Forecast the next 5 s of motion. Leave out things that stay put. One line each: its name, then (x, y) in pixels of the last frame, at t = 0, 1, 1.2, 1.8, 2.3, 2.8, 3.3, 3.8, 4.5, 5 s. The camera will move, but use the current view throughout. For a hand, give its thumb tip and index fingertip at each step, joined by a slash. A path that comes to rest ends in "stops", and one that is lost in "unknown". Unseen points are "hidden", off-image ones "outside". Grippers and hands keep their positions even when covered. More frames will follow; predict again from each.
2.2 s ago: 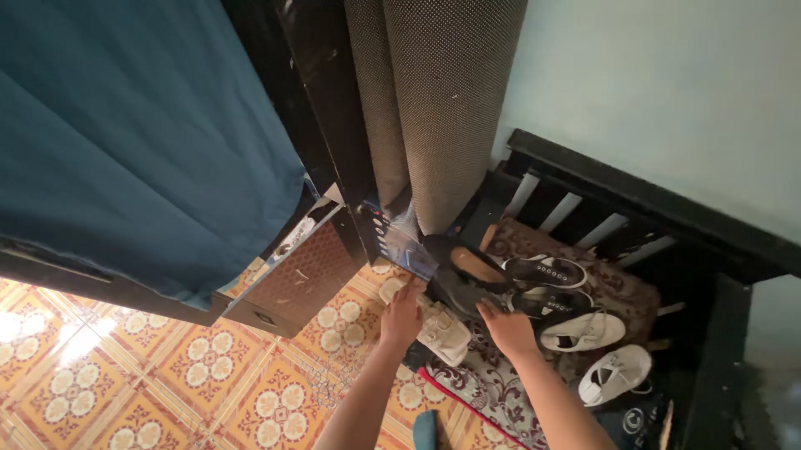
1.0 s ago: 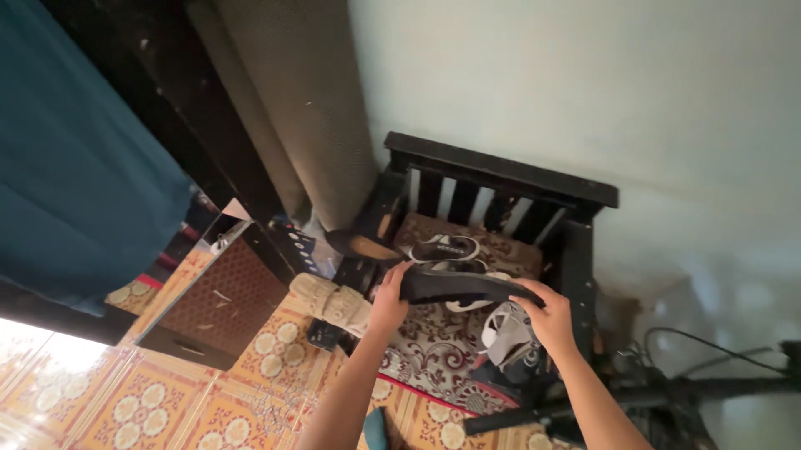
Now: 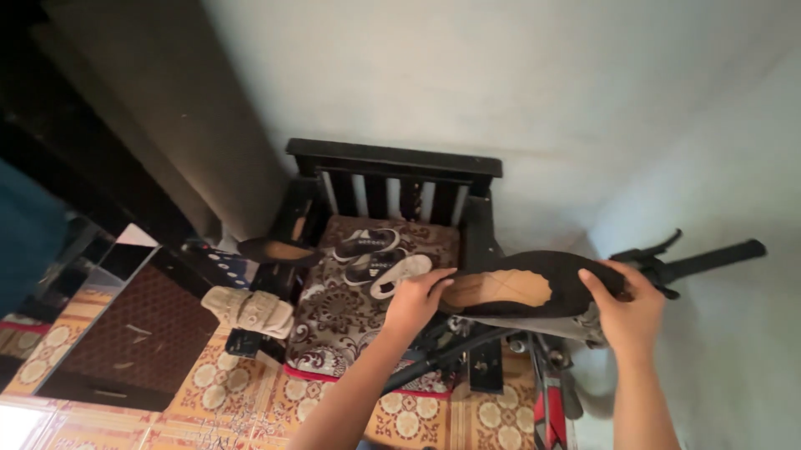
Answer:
black flat shoe with tan insole: (528, 285) (543, 324) (540, 326) (549, 314) (547, 323) (542, 324) (539, 325) (529, 306) (570, 305) (534, 317)
grey cloth: (563, 326) (580, 367) (582, 370) (609, 370) (676, 406) (585, 299) (580, 306) (566, 285) (518, 308) (564, 297)
left hand: (449, 283)/(452, 269) (465, 311)/(478, 295) (463, 305)/(482, 292) (467, 292)/(482, 281) (480, 300)/(490, 286) (481, 308)/(491, 289) (490, 321)/(498, 290) (499, 331)/(488, 285) (511, 325)/(507, 305) (504, 336)/(510, 304)
right hand: (586, 272)/(599, 263) (588, 371)/(627, 304) (605, 398)/(625, 352) (711, 402)/(709, 387) (755, 364)/(741, 357) (568, 288)/(588, 290) (562, 298)/(578, 293) (547, 273)/(571, 274) (513, 302)/(526, 302) (556, 300)/(571, 286)

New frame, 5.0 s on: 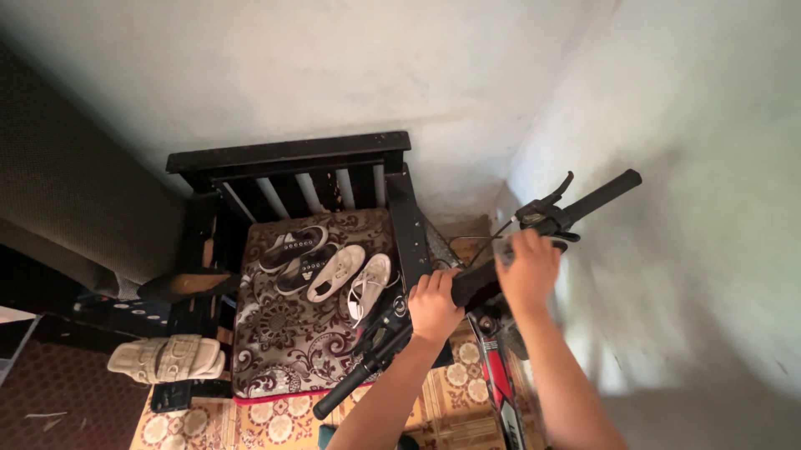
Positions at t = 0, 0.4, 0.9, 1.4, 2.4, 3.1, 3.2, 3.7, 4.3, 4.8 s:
black flat shoe with tan insole: (482, 279) (505, 272) (522, 265) (475, 284) (494, 274) (486, 256) (476, 265) (478, 267) (480, 268) (472, 271)
grey cloth: (504, 254) (577, 248) (455, 275) (480, 269) (531, 283) (523, 265) (549, 264) (514, 242) (524, 232) (527, 250)
left hand: (458, 303)/(457, 271) (457, 307)/(456, 272) (456, 304)/(449, 283) (457, 310)/(456, 274) (451, 306)/(449, 274) (457, 279)/(442, 264) (441, 281)/(431, 269) (463, 293)/(462, 275) (485, 306)/(485, 277) (482, 300)/(483, 275)
right hand: (498, 258)/(510, 242) (568, 243)/(583, 241) (457, 277)/(464, 266) (479, 260)/(486, 256) (562, 224)/(566, 238) (506, 249)/(519, 251) (542, 242)/(548, 247) (504, 241)/(520, 232) (514, 217)/(529, 220) (518, 234)/(524, 238)

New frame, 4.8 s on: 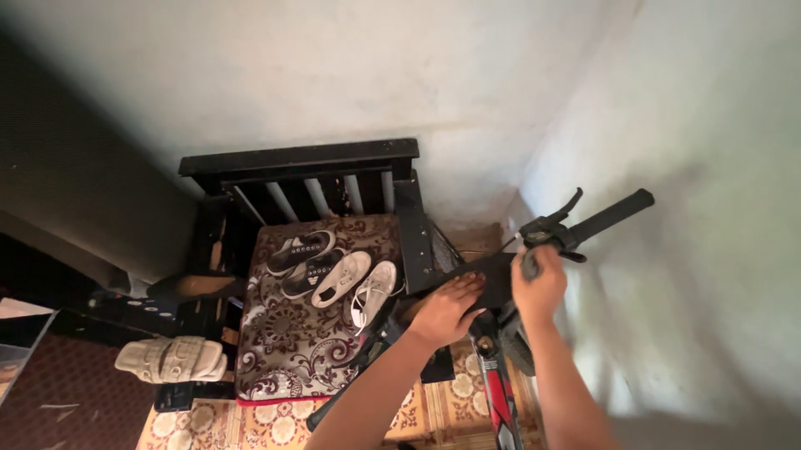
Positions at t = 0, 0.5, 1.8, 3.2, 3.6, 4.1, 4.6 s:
black flat shoe with tan insole: (473, 283) (472, 277) (464, 275) (470, 278) (459, 267) (450, 267) (469, 286)
grey cloth: (529, 265) (510, 313) (515, 298) (527, 305) (538, 320) (518, 324) (499, 322)
left hand: (481, 313)/(484, 287) (474, 317)/(485, 285) (471, 318)/(484, 280) (470, 316)/(488, 289) (445, 300)/(458, 293) (490, 289)/(479, 290) (480, 301)/(475, 306)
right hand: (520, 248)/(527, 253) (491, 295)/(503, 300) (513, 277)/(514, 281) (495, 293)/(506, 301) (540, 276)/(548, 278) (502, 307)/(518, 310) (480, 309)/(488, 313)

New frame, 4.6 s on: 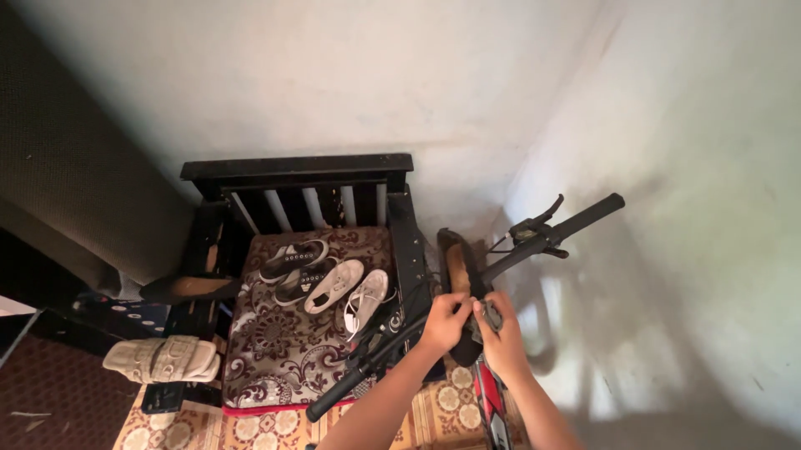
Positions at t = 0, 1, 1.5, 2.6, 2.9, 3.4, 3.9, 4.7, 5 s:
black flat shoe with tan insole: (463, 285) (444, 297) (428, 291) (400, 328) (400, 313) (399, 299) (391, 333) (397, 328) (401, 322)
grey cloth: (492, 316) (463, 331) (466, 315) (474, 300) (481, 295) (452, 305) (460, 302) (470, 302) (477, 300)
left hand: (473, 299)/(468, 305) (439, 325)/(440, 327) (423, 302)/(423, 313) (394, 325)/(403, 328) (398, 323)/(402, 332) (392, 336)/(397, 327) (388, 324)/(399, 328) (395, 322)/(401, 337) (394, 322)/(395, 334)
right hand: (475, 304)/(482, 309) (440, 324)/(452, 323) (406, 347)/(421, 341) (399, 282)/(404, 272) (412, 260)/(422, 249) (368, 343)/(381, 330) (374, 299)/(383, 297) (392, 288)/(394, 277) (404, 273)/(404, 271)

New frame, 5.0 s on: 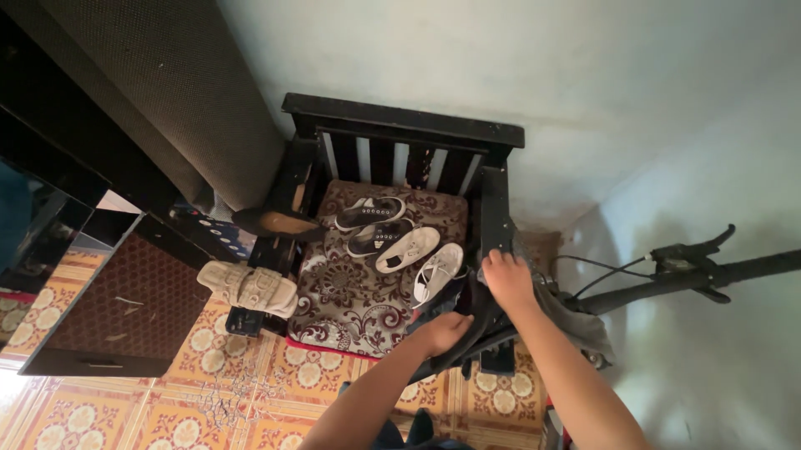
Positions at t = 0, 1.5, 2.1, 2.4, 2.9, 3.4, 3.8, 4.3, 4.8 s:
black flat shoe with tan insole: (478, 319) (491, 295) (475, 315) (479, 313) (477, 314) (491, 296) (467, 314) (479, 308) (477, 312)
grey cloth: (569, 319) (559, 327) (563, 325) (575, 327) (571, 331) (546, 329) (559, 332) (579, 327) (574, 327)
left hand: (471, 317)/(468, 328) (470, 354)/(451, 315) (472, 354)/(451, 318) (472, 352)/(451, 318) (466, 353)/(450, 316) (460, 351)/(448, 319) (463, 351)/(449, 318) stops
right hand: (492, 268)/(491, 266) (468, 313)/(482, 314) (481, 289)/(490, 290) (502, 273)/(508, 267) (484, 288)/(504, 288) (457, 327)/(460, 319) (487, 314)/(472, 304) (531, 265)/(532, 249) (504, 291)/(506, 275)

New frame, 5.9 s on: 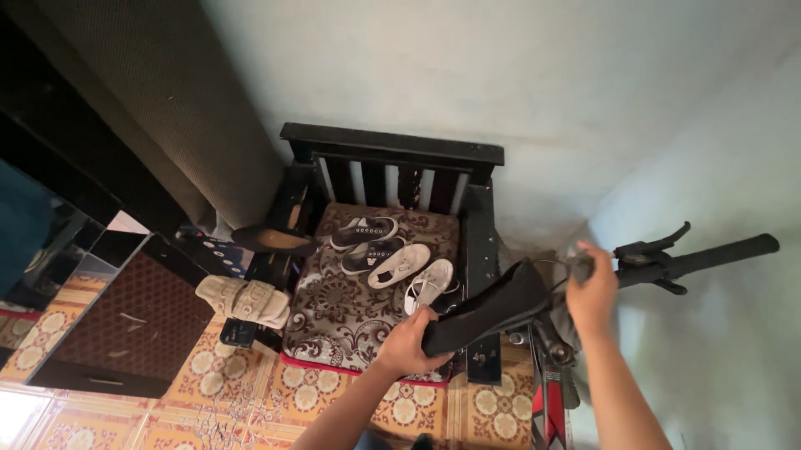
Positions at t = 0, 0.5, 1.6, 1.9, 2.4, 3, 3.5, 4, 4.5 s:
black flat shoe with tan insole: (486, 312) (490, 309) (486, 303) (463, 334) (483, 330) (441, 326) (455, 328) (463, 333) (447, 293)
grey cloth: (573, 278) (564, 286) (525, 301) (492, 298) (519, 279) (546, 322) (502, 288) (501, 296) (515, 283)
left hand: (449, 353)/(436, 318) (462, 347)/(449, 313) (505, 331)/(505, 316) (509, 377)/(506, 359) (497, 356)/(504, 336) (501, 319)/(500, 303) (502, 347)/(503, 336) (499, 367)/(498, 356) (484, 308)/(478, 290)
right hand: (575, 265)/(581, 246) (533, 291)/(554, 274) (505, 282)/(514, 278) (473, 300)/(488, 300) (507, 275)/(517, 271) (483, 303)/(497, 299) (483, 286)/(495, 284) (482, 302)/(489, 302) (499, 276)/(502, 276)

